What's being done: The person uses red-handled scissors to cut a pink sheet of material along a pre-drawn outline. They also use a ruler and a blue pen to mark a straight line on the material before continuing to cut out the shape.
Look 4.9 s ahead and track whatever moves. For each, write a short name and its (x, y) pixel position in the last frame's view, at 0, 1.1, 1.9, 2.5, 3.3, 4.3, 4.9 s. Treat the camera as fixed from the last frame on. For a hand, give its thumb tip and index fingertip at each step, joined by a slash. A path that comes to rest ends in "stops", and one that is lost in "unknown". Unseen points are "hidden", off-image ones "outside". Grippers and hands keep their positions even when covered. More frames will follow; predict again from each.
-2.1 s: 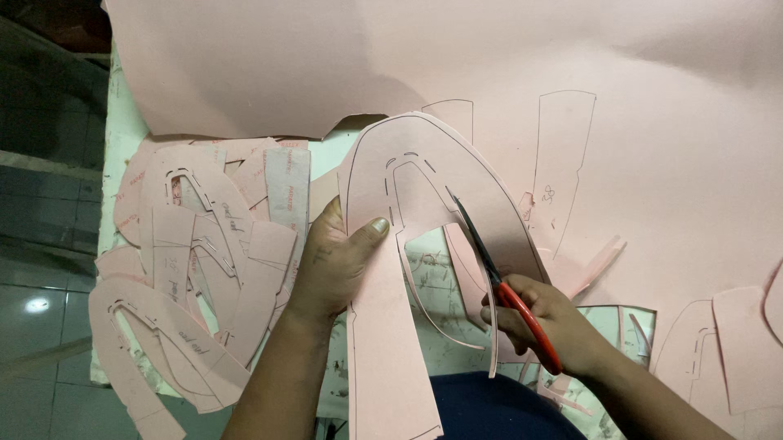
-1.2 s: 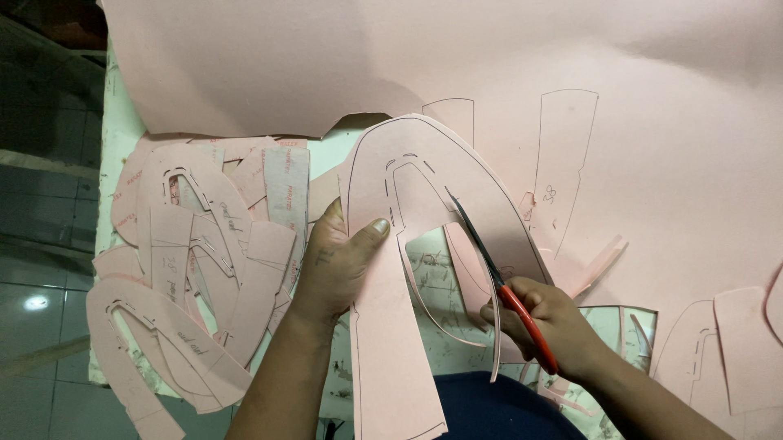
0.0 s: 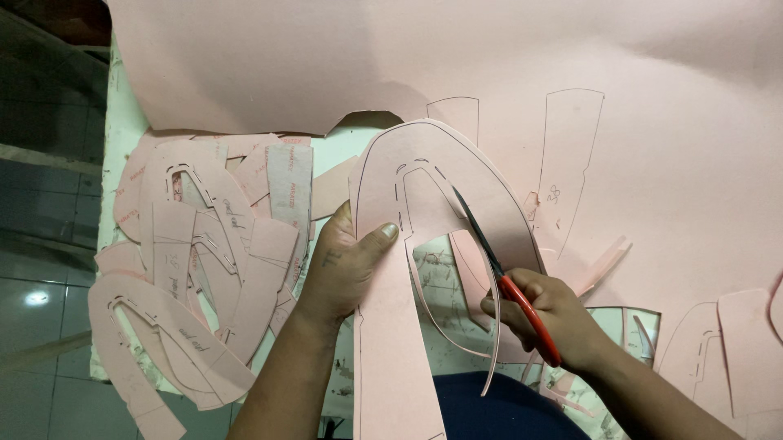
red-handled scissors: (504, 281) (564, 267) (647, 268) (719, 323) (532, 321) (479, 246) (481, 241)
pink U-shaped piece with drawn outline: (423, 202) (334, 182) (397, 312) (402, 286) (421, 272) (428, 294) (427, 291)
left hand: (392, 227)/(395, 195) (316, 216)/(316, 191) (342, 310)/(362, 286) (359, 269)/(367, 240) (384, 253)/(389, 226) (400, 266)/(408, 249) (399, 264)/(404, 247)
right hand: (483, 295)/(510, 314) (537, 295)/(536, 280) (595, 305)/(614, 282) (651, 325)/(654, 301) (497, 339)/(517, 332) (466, 274)/(493, 267) (468, 256)/(493, 249)

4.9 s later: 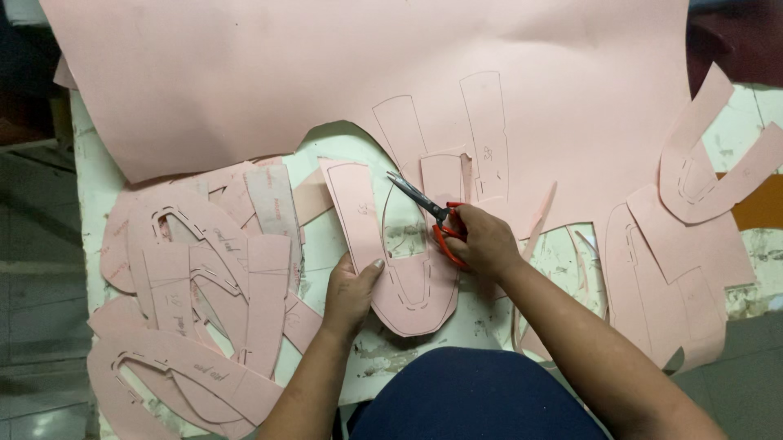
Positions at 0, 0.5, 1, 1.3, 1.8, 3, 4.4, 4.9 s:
red-handled scissors: (443, 218) (439, 221) (440, 220) (445, 220) (460, 225) (450, 226) (445, 217) (441, 211)
pink U-shaped piece with drawn outline: (411, 276) (406, 282) (407, 280) (415, 280) (441, 275) (426, 284) (402, 286) (410, 316)
left hand: (380, 259)/(380, 245) (381, 254)/(383, 241) (379, 258)/(366, 236) (380, 259)/(341, 230) (379, 259)/(333, 233) (379, 261)/(352, 228) (368, 256)/(349, 226) (390, 280)/(353, 246)
right hand: (437, 233)/(455, 221) (432, 225)/(456, 218) (436, 226)/(453, 219) (435, 226)/(452, 218) (429, 231)/(438, 216) (434, 225)/(444, 206) (446, 230)/(461, 205) (446, 213)/(464, 193)

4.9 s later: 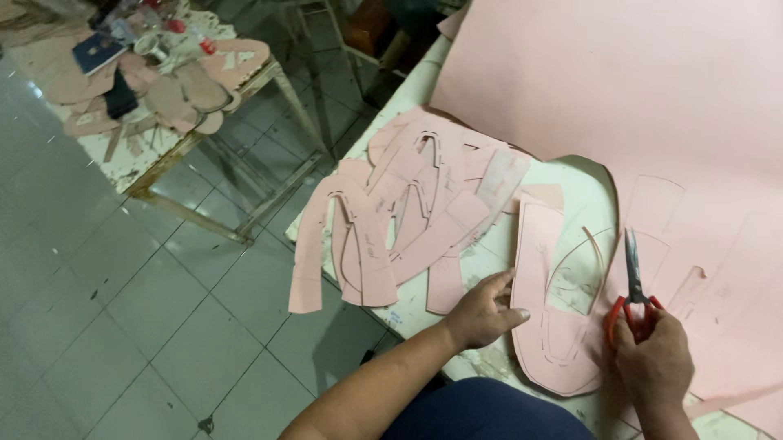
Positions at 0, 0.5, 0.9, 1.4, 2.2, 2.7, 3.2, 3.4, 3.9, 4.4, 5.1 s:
pink U-shaped piece with drawn outline: (563, 332) (499, 251) (499, 251) (499, 251) hidden hidden hidden hidden hidden hidden hidden
pink U-shaped slotted template: (362, 220) (362, 220) (371, 231) (404, 206) (413, 187) hidden hidden hidden hidden hidden hidden
left hand: (528, 313)/(514, 266) (368, 244)/(344, 215) (336, 278)/(302, 254) (378, 284)/(367, 253) (256, 313)/(254, 308) (179, 333)/(173, 338) (147, 283)/(146, 298) (139, 272)/(139, 287) (121, 211)/(128, 213) (115, 187)/(122, 188) (125, 83)/(125, 70)
right hand: (616, 312)/(649, 312) (641, 300)/(676, 310) (574, 297)/(600, 287) (522, 297)/(530, 273) (316, 226)/(318, 188) (217, 158)/(218, 142) (190, 114)/(200, 103) (204, 112)/(214, 98) (224, 115)/(238, 114) (187, 147)/(198, 129) (165, 146)/(182, 140)

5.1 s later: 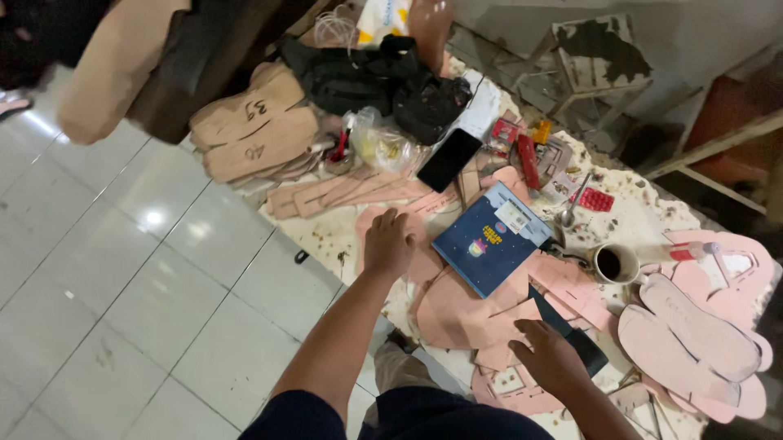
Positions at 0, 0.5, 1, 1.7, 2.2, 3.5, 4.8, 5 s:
tan slotted ruler strip: (321, 196) (321, 196) (339, 192) (359, 210) (432, 267) (460, 259) outside outside
pale cardboard strip template: hidden hidden hidden (354, 206) (421, 269) (394, 233) hidden hidden
left hand: (413, 233)/(406, 210) (355, 195)/(338, 171) (336, 218)/(319, 187) (342, 232)/(334, 225) (439, 313)/(431, 318) (401, 264)/(406, 261) outside outside
right hand: (512, 343)/(519, 323) (517, 347)/(526, 332) (497, 322)/(505, 303) (463, 310)/(473, 292) (453, 317)/(463, 292) (466, 305)/(460, 299) outside outside

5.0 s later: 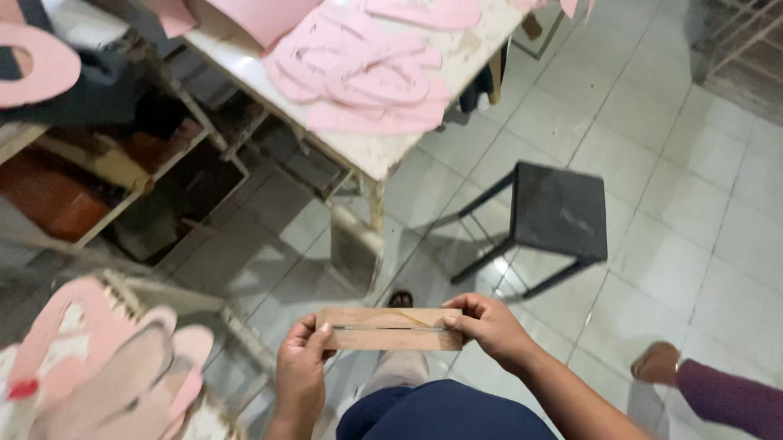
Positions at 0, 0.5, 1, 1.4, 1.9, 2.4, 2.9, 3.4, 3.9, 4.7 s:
pink U-shaped piece with drawn outline: (431, 12) (431, 12) (431, 12) (431, 12) (431, 12) (431, 12) (431, 12) (431, 12) (446, 30) (436, 30)
tan slotted ruler strip: (389, 329) (451, 172) (421, 83) (430, 103) (439, 120) (423, 116) (409, 115) (457, 44) (464, 49) (464, 49)
left hand: (325, 326)/(331, 317) (400, 186)/(393, 173) (392, 137)/(383, 135) (409, 156)/(393, 154) (403, 164)/(390, 164) (406, 154)/(395, 159) (375, 151)/(368, 160) (426, 102)/(410, 99) (430, 82)/(402, 85) (406, 106)/(389, 104)
right hand: (449, 316)/(442, 310) (498, 170)/(495, 162) (457, 57)/(456, 31) (460, 70)/(448, 47) (469, 82)/(455, 58) (471, 77)/(453, 56) (509, 13)/outside (463, 32)/(450, 20) (459, 63)/(437, 51) outside

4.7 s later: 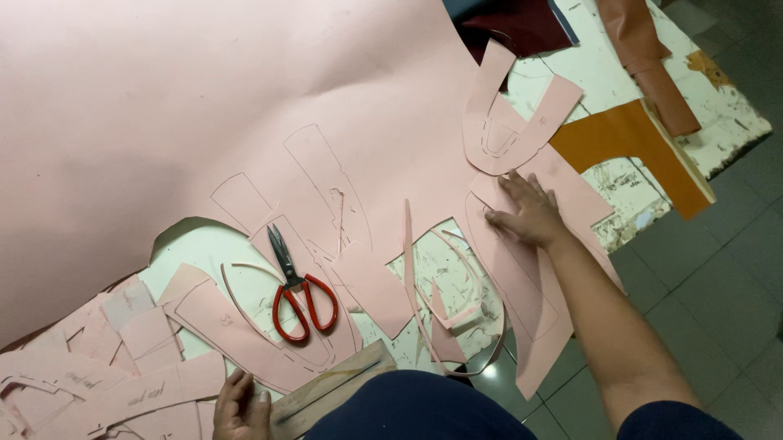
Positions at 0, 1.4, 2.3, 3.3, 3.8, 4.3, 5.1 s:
blue pen: hidden (554, 304) (554, 304) (564, 383) (574, 363) (768, 286) (315, 350)
large pink sheet: (220, 122) (371, 158) (384, 153) stops
left hand: (266, 377)/(251, 359) (259, 369)/(243, 362) (416, 381)/(423, 338) unknown
right hand: (478, 206)/(498, 164) (602, 201)/(593, 193) (532, 393)/(526, 388) (497, 401)/(509, 408) (513, 380)/(518, 377) (673, 311)/(648, 295) (323, 335)/(319, 293)

